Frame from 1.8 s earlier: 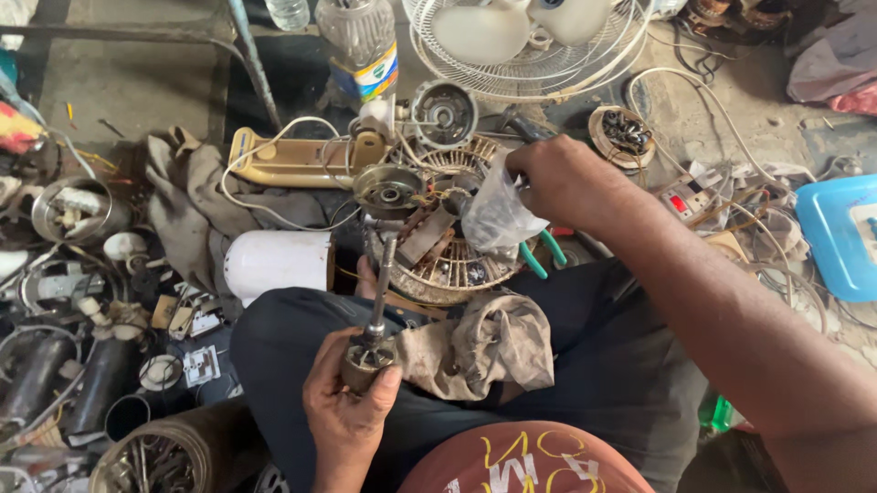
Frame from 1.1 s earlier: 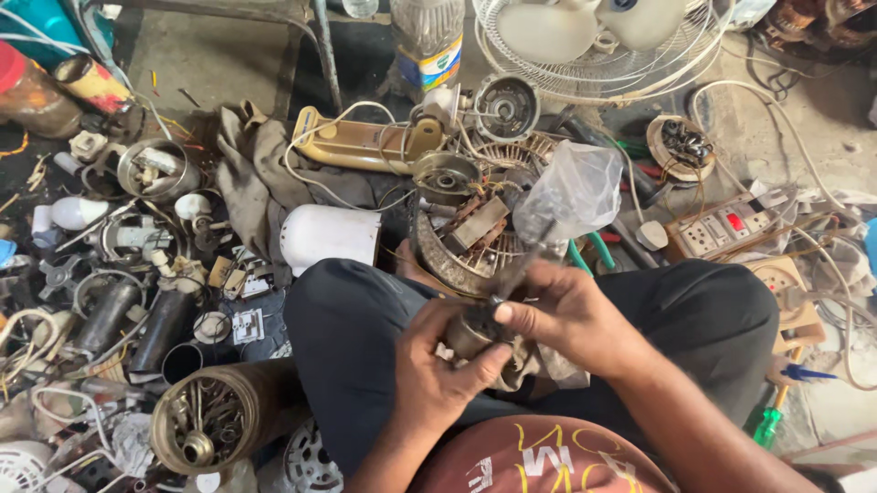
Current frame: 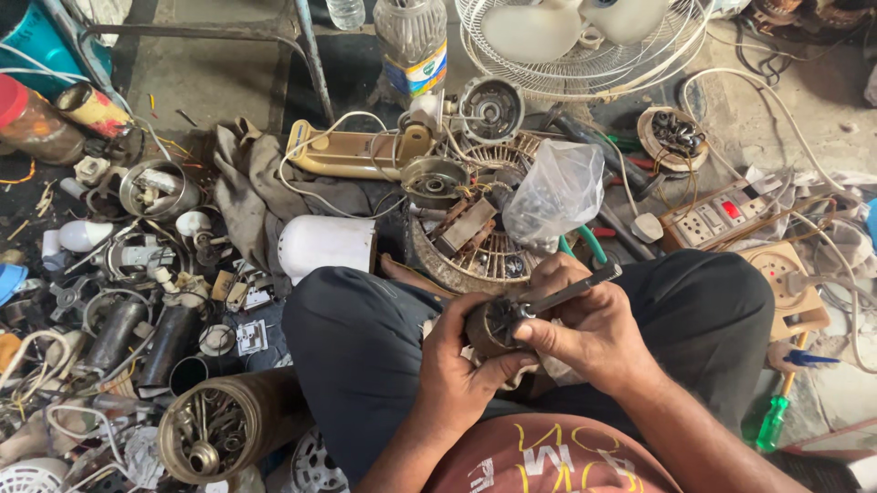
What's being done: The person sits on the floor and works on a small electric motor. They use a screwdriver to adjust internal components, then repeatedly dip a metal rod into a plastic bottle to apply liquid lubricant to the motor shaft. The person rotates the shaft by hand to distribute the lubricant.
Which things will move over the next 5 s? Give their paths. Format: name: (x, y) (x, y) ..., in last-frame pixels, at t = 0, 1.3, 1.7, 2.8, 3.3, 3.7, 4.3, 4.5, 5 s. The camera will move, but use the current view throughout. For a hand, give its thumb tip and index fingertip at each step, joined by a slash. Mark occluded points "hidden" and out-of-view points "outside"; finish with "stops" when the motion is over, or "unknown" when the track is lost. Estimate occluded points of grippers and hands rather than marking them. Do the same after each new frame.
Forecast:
motor rotor with shaft: (496, 326) (387, 340) (388, 337) (408, 334) (435, 342) (459, 343) (455, 332) stops
small dark tool piece: hidden (519, 269) (529, 263) (556, 248) (557, 256) (515, 299) hidden hidden hidden
left hand: (533, 360)/(491, 300) (413, 351)/(388, 325) (411, 350)/(390, 323) (431, 339)/(389, 305) (424, 360)/(421, 313) (434, 344)/(449, 310) (459, 331)/(439, 289) (470, 333)/(443, 293) (472, 333)/(444, 294)
right hand: (523, 335)/(530, 314) (501, 276)/(504, 260) (479, 268)/(491, 263) (559, 261)/(557, 251) (557, 287)/(553, 263) (519, 331)/(517, 308) (500, 331)/(494, 299) (502, 340)/(497, 308) (504, 333)/(500, 306)

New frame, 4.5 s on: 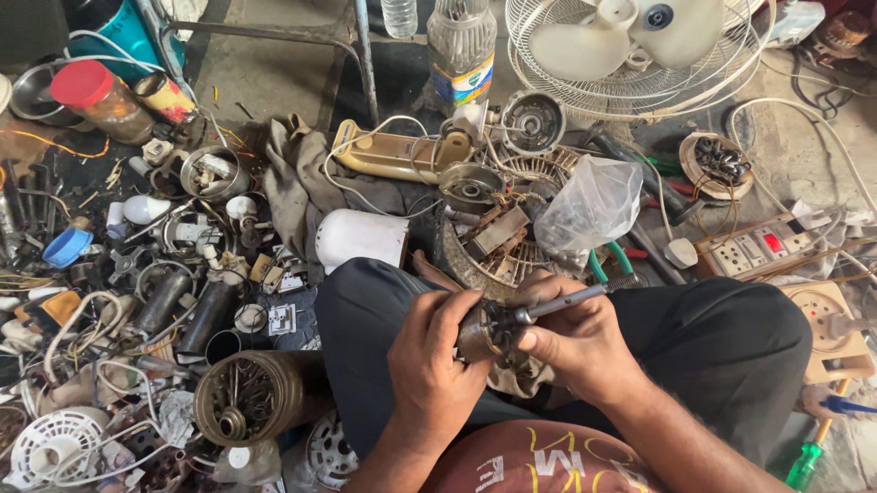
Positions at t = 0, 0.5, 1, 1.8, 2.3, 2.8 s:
motor rotor with shaft: (482, 333) (482, 334) (486, 336) (475, 329) (450, 340) (443, 433)
left hand: (494, 332)/(473, 289) (497, 333)/(474, 291) (493, 337)/(474, 296) (461, 350)/(432, 311) (434, 363)/(411, 325) (440, 459)/(435, 429)
right hand: (525, 342)/(523, 311) (527, 336)/(525, 310) (530, 342)/(527, 319) (526, 291)/(523, 269) (526, 312)/(527, 297) (562, 315)/(559, 300)

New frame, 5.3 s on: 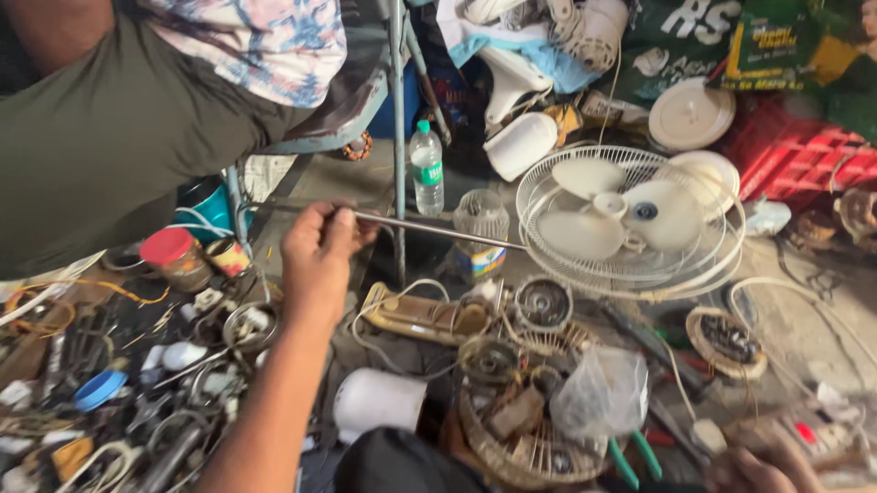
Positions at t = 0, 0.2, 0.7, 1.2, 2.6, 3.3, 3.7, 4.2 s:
motor rotor with shaft: hidden hidden outside outside outside (398, 281) (406, 279) (418, 285)
thin steel rod: (418, 227) (505, 328) outside outside outside (564, 174) (492, 199) hidden
left hand: (347, 211)/(353, 206) (396, 338)/(405, 327) outside outside outside (374, 271)/(391, 264) (386, 276)/(404, 270) (397, 281)/(412, 271)
right hand: (745, 450)/(734, 430) (601, 448)/(578, 412) (668, 491)/outside outside/(506, 486) outside (559, 176)/(571, 174) (490, 190)/(498, 178) (497, 204)/(480, 203)

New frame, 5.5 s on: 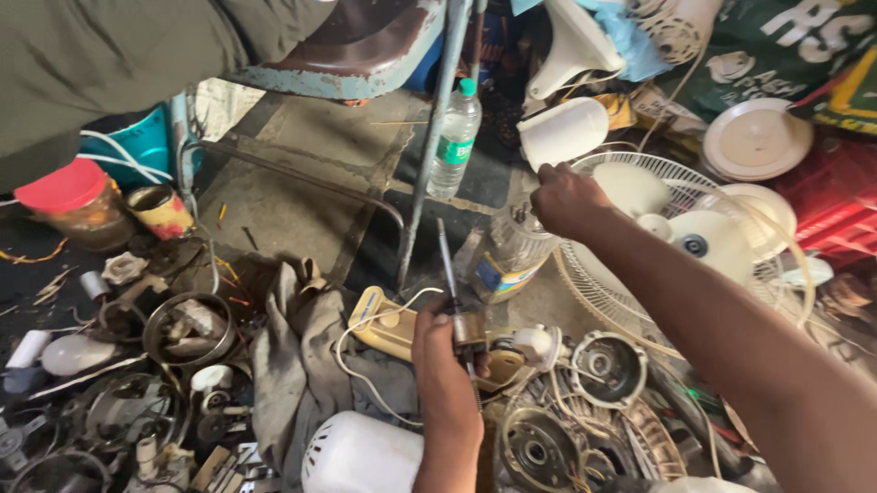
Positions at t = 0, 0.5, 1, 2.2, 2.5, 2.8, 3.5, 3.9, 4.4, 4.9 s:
motor rotor with shaft: (466, 330) (478, 311) (489, 294) (530, 335) (537, 341) (538, 343) (533, 339) (533, 341) (430, 313) (429, 314)
thin steel rod: hidden hidden hidden (559, 330) (565, 334) (566, 333) (564, 330) (560, 337) (609, 167) (545, 213)
left hand: (442, 321)/(463, 300) (481, 316)/(483, 308) (483, 300)/(485, 292) (564, 353)/(547, 311) (564, 359)/(557, 312) (567, 359)/(557, 314) (562, 350)/(555, 313) (561, 351)/(555, 316) (464, 302)/(443, 296) (458, 300)/(437, 291)
right hand: (548, 213)/(548, 210) (491, 309)/(495, 306) unknown

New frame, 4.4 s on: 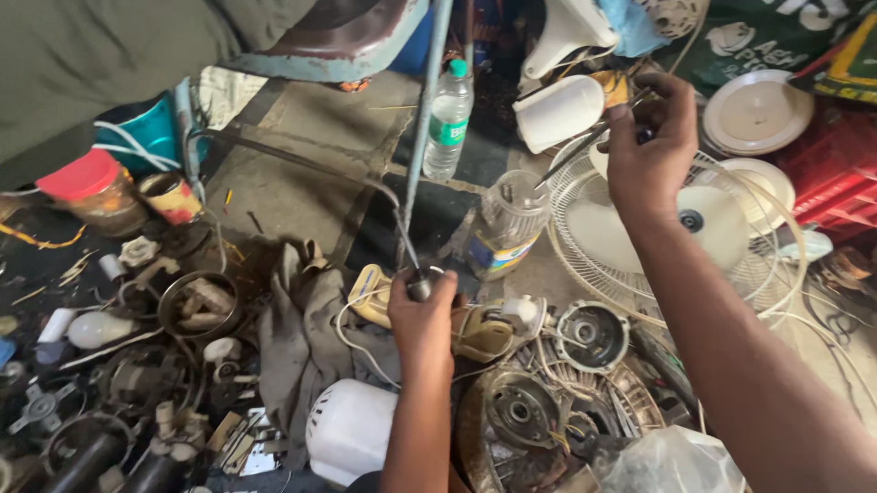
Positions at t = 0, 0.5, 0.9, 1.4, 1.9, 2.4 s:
thin steel rod: (589, 141) (534, 189) hidden hidden hidden hidden
right hand: (616, 113)/(641, 86) (545, 181)/(545, 170) (518, 200)/(508, 192) (520, 213)/(515, 204) (525, 220)/(516, 210) (536, 230)/(520, 237)

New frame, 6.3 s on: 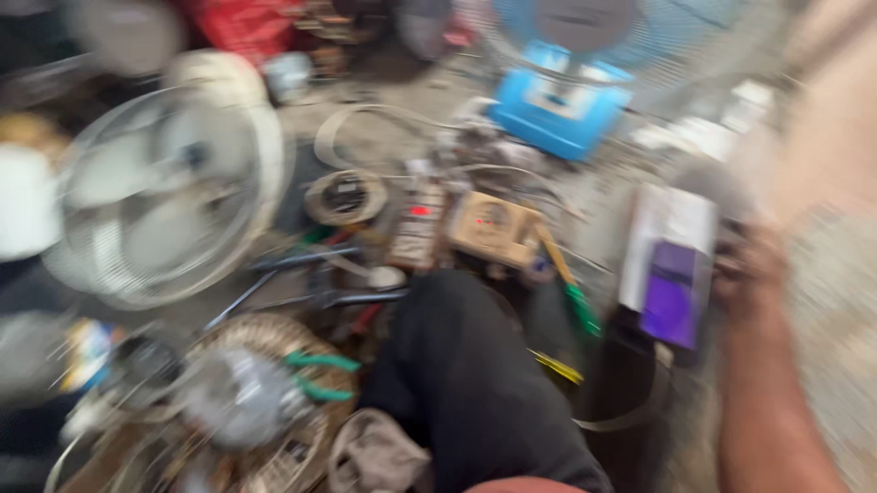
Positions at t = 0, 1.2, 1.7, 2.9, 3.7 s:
motor rotor with shaft: hidden (98, 489) outside (123, 488) (121, 490)
cut-open clear plastic bottle with yellow-blue label: (62, 356) (62, 356) (97, 336) (91, 343) (97, 340)
left hand: (62, 479)/(75, 449) outside/(79, 482) outside/(91, 476) outside/(100, 474) outside/(102, 475)
right hand: (759, 218)/(743, 216) (7, 334)/(20, 329) (58, 315)/(72, 313) (47, 309)/(47, 302) (53, 329)/(56, 317)

